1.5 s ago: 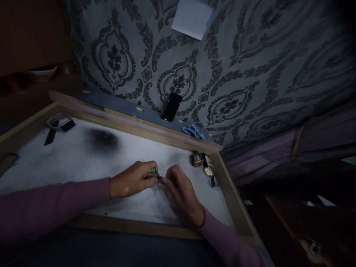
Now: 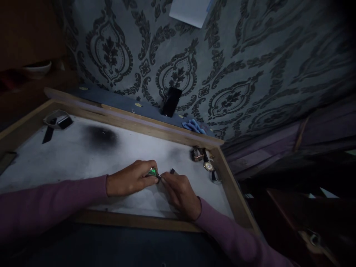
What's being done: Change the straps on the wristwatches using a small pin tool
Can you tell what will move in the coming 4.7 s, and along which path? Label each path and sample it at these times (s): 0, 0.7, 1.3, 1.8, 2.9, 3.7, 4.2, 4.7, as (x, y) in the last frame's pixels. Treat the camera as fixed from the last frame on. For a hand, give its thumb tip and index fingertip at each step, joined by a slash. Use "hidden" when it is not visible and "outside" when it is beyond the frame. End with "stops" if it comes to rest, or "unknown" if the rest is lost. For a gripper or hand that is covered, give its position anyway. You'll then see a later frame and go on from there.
round metal wristwatch with one strap half: (152, 172) (153, 172) (154, 171) (153, 172) (155, 172) (160, 158) (157, 146) (168, 177)
short brown watch strap half: (160, 179) (160, 178) (161, 177) (160, 179) (161, 175) (163, 170) (181, 179) (181, 179)
small metal pin tool: hidden hidden hidden hidden hidden hidden (202, 171) (193, 168)
left hand: (161, 178)/(154, 181) (160, 177)/(154, 179) (161, 177)/(155, 178) (159, 179)/(154, 181) (167, 180)/(157, 180) (172, 166)/(164, 161) (164, 154)/(157, 152) (168, 181)/(164, 181)
right hand: (163, 180)/(163, 189) (163, 177)/(164, 188) (164, 175)/(165, 187) (162, 178)/(165, 190) (167, 175)/(169, 187) (174, 173)/(168, 187) (206, 170)/(195, 174) (192, 172)/(188, 168)

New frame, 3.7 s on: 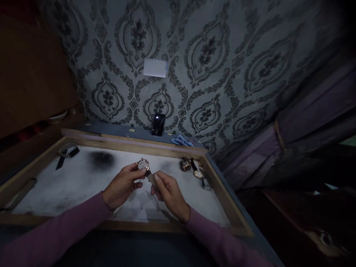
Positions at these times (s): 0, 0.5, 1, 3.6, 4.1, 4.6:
round metal wristwatch with one strap half: (143, 165) (142, 157) (156, 185) stops
short brown watch strap half: (152, 179) (173, 188) stops
small metal pin tool: hidden (181, 174) (178, 175) hidden (171, 172) (168, 176)
left hand: (150, 168)/(147, 168) (146, 163)/(143, 163) (156, 187)/(153, 189) (128, 168)/(127, 163) (156, 178)/(156, 177) (164, 182)/(162, 179)
right hand: (153, 174)/(152, 189) (182, 172)/(177, 178) (177, 178)/(175, 175) (165, 171)/(168, 176) (173, 173)/(174, 177) (170, 177)/(172, 181)

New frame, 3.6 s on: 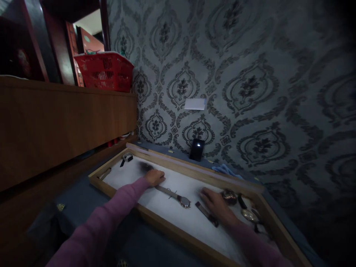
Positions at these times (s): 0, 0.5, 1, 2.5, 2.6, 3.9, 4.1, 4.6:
left hand: (165, 181)/(165, 176) (191, 196)/(190, 196) (199, 205)/(197, 202) (201, 206)/(201, 204) (200, 206)/(201, 203) (203, 200)/(200, 196) stops
right hand: (200, 194)/(204, 200) (210, 200)/(212, 205) (207, 202)/(208, 207) (206, 203)/(209, 209) (206, 203)/(209, 209) (204, 197)/(206, 205) (204, 197)/(206, 206) (202, 198)/(203, 207)

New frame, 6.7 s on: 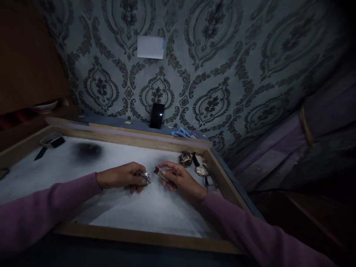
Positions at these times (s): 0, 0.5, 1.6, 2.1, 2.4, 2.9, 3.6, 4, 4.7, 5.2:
short brown watch strap half: (162, 175) (159, 175) (155, 178) stops
left hand: (150, 184)/(144, 184) (146, 184)/(139, 184) stops
right hand: (158, 170)/(155, 169) (157, 171)/(153, 170) (154, 175)/(149, 174) (154, 176)/(150, 175) (155, 176)/(149, 174) stops

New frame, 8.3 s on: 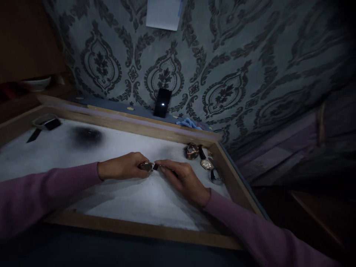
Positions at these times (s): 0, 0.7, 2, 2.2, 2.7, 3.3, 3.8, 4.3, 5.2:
left hand: (148, 174)/(140, 173) (148, 175)/(140, 173) (152, 176)/(144, 177) (154, 178)/(146, 177) (150, 179)/(145, 176) (150, 181)/(146, 178) (155, 180)/(148, 181) stops
right hand: (162, 168)/(152, 164) (162, 169)/(151, 164) (162, 169)/(151, 166) (162, 171)/(151, 168) (161, 172)/(150, 170) (159, 173)/(157, 175) (159, 174)/(157, 179) (159, 173)/(156, 177) (159, 172)/(155, 175)

